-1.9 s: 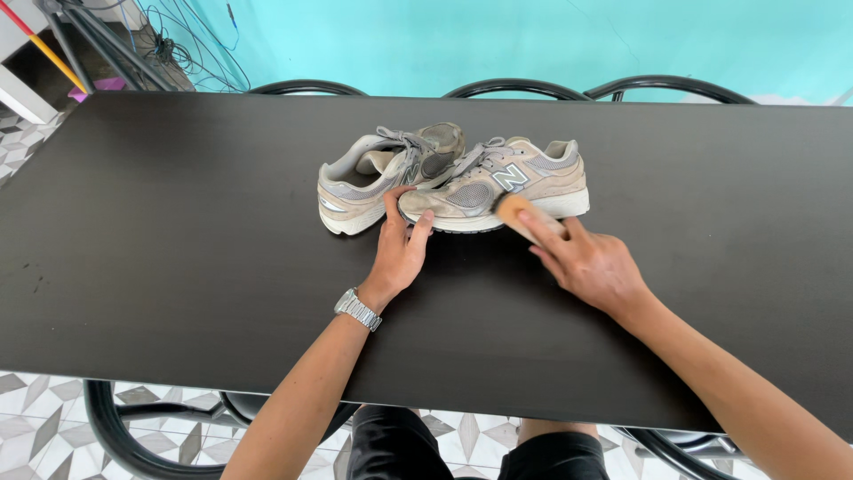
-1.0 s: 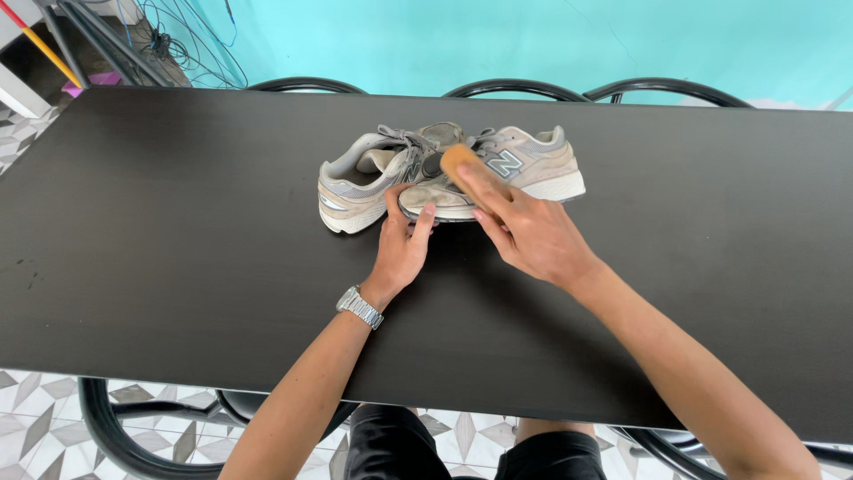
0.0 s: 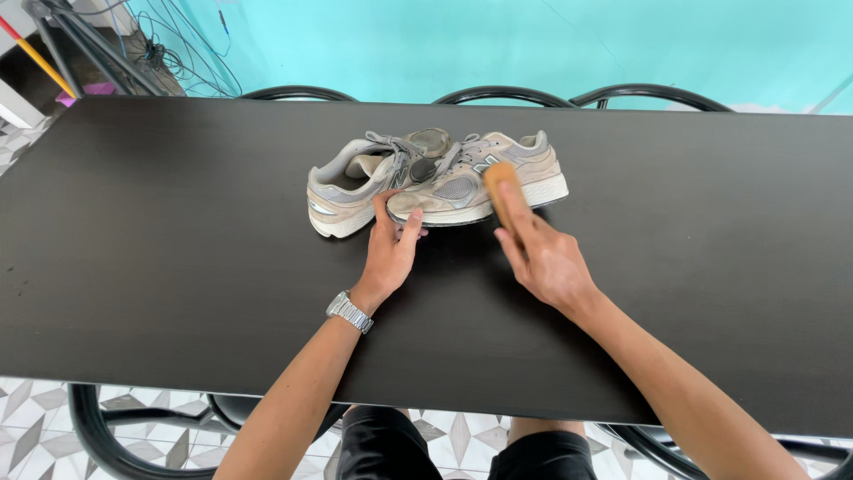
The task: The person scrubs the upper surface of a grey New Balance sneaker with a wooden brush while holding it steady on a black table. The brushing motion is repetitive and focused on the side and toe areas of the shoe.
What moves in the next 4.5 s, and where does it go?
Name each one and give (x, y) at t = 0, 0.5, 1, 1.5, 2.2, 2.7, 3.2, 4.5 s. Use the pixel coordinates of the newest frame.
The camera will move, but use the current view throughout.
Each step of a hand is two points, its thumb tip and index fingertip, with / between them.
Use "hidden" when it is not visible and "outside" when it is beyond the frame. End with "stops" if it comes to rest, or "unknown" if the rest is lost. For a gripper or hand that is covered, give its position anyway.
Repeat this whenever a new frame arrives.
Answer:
wooden shoe brush: (508, 197) (550, 185) (549, 185) (553, 185) (532, 194) (552, 187) (568, 177) (531, 186)
right hand: (508, 230)/(513, 181) (534, 214)/(552, 165) (533, 212)/(550, 165) (538, 210)/(556, 162) (519, 223)/(536, 173) (537, 212)/(557, 162) (552, 203)/(571, 154) (520, 219)/(531, 169)

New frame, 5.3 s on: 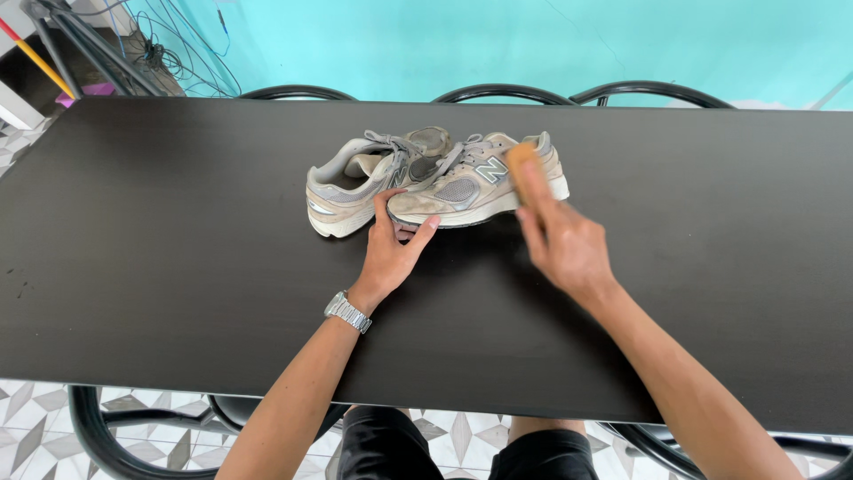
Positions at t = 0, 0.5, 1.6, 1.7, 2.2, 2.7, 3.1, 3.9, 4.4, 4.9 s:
wooden shoe brush: (528, 180) (515, 187) (512, 194) (538, 174) (521, 181) (526, 174) (503, 192) (573, 173) (528, 180) (552, 182)
right hand: (518, 218)/(519, 171) (512, 225)/(512, 181) (507, 229)/(503, 183) (529, 209)/(531, 165) (515, 220)/(510, 175) (517, 215)/(511, 172) (503, 228)/(496, 187) (562, 193)/(577, 149) (516, 215)/(525, 167) (532, 207)/(559, 159)

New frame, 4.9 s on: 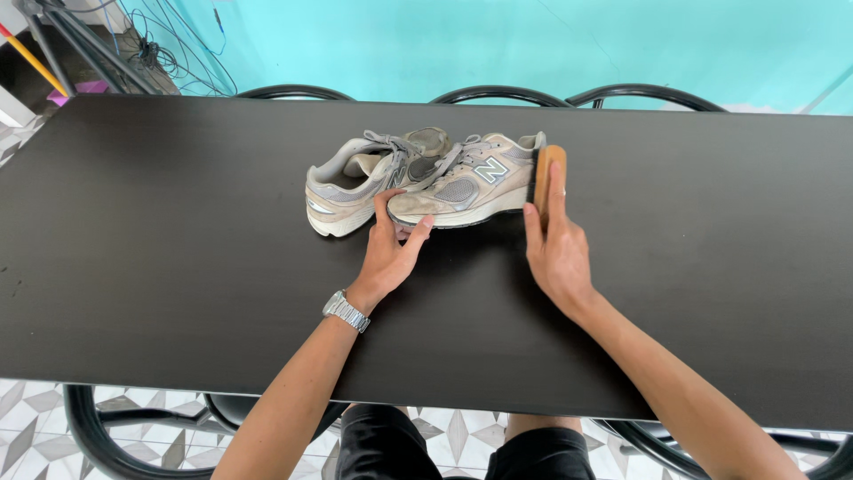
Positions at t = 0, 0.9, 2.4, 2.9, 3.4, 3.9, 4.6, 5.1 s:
wooden shoe brush: (549, 184) (489, 209) (519, 200) (512, 167) (494, 215) (553, 169) (529, 196) (514, 174)
right hand: (529, 209)/(556, 162) (491, 242)/(480, 205) (518, 234)/(507, 201) (492, 199)/(512, 146) (502, 249)/(483, 215) (533, 195)/(565, 147) (527, 231)/(521, 189) (500, 209)/(517, 155)

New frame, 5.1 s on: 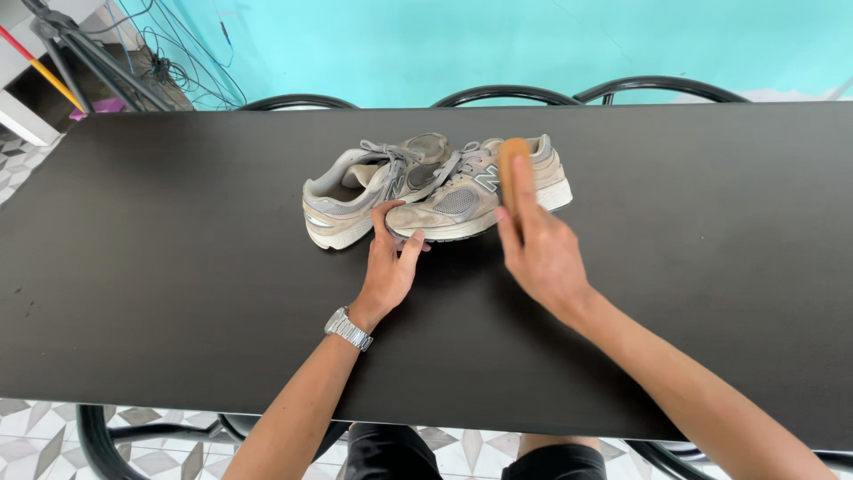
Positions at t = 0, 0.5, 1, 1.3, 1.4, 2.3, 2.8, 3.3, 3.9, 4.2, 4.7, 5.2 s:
wooden shoe brush: (516, 177) (539, 187) (541, 179) (563, 181) (513, 205) (483, 212) (498, 203) (554, 184) (563, 182) (555, 186) (493, 219) (532, 198)
left hand: (419, 233)/(404, 205) (418, 231)/(404, 206) (418, 231)/(403, 205) (419, 229)/(403, 203) (419, 225)/(402, 202) (414, 216)/(400, 198) (415, 219)/(399, 200) stops
right hand: (502, 214)/(518, 158) (527, 228)/(532, 184) (528, 218)/(536, 167) (542, 213)/(568, 162) (511, 238)/(526, 185) (485, 247)/(480, 195) (500, 242)/(490, 196) (537, 214)/(557, 163) (542, 210)/(561, 162) (537, 212)/(561, 163) (492, 254)/(489, 205) (515, 228)/(535, 176)

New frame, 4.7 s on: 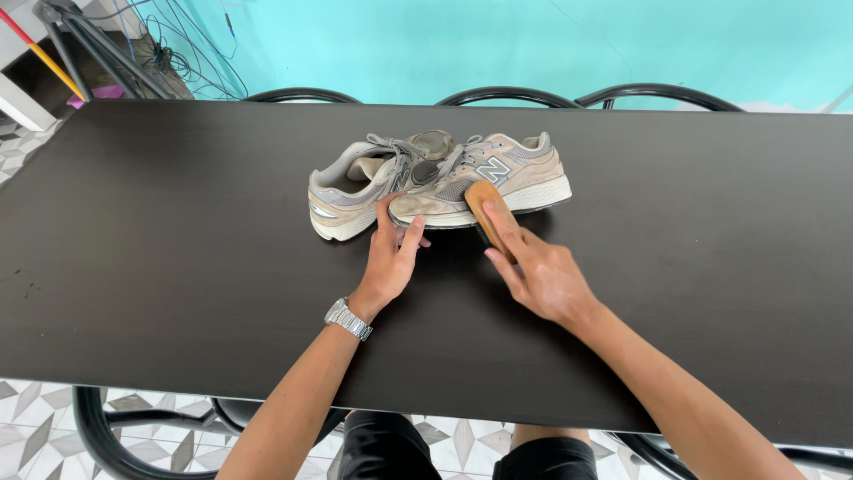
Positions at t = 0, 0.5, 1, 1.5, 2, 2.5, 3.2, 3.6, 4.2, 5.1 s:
wooden shoe brush: (493, 217) (532, 198) (572, 185) (496, 209) (487, 216) (571, 182) (535, 184) (571, 181) (552, 179) (493, 207)
right hand: (491, 252)/(490, 204) (514, 227)/(536, 177) (550, 208)/(572, 162) (491, 246)/(490, 198) (487, 247)/(491, 197) (550, 206)/(571, 159) (524, 217)/(531, 169) (554, 203)/(574, 156) (536, 213)/(548, 164) (495, 236)/(502, 186)

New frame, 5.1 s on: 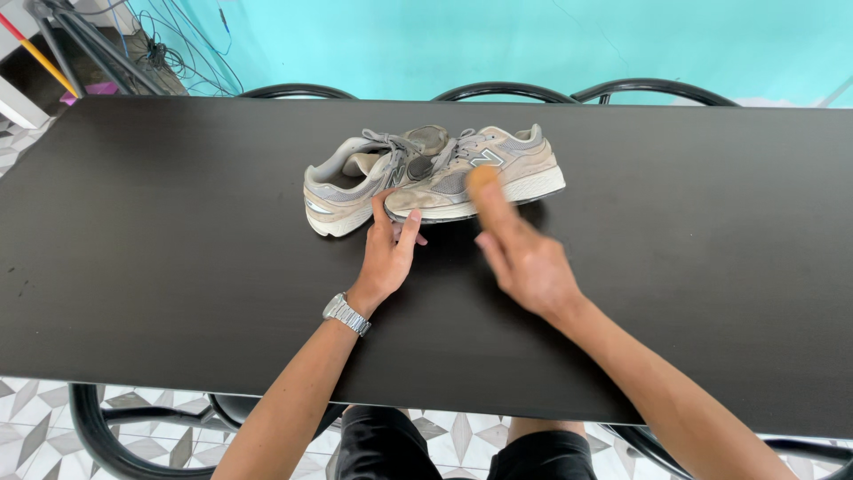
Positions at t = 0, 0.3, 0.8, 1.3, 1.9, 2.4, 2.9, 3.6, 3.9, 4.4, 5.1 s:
wooden shoe brush: (490, 203) (509, 183) (482, 213) (546, 181) (546, 174) (479, 197) (477, 212) (461, 198) (452, 215) (568, 176) (490, 196)
left hand: (415, 214)/(401, 192) (414, 214)/(400, 192) (416, 213)/(404, 181) (415, 217)/(405, 183) (418, 218)/(405, 182) (428, 223)/(406, 184) stops
right hand: (492, 231)/(499, 181) (503, 225)/(504, 182) (480, 246)/(482, 197) (525, 209)/(544, 162) (532, 206)/(543, 158) (474, 233)/(490, 175) (482, 250)/(478, 213) (458, 235)/(473, 174) (460, 253)/(460, 225) (548, 203)/(582, 157) (496, 235)/(492, 199)

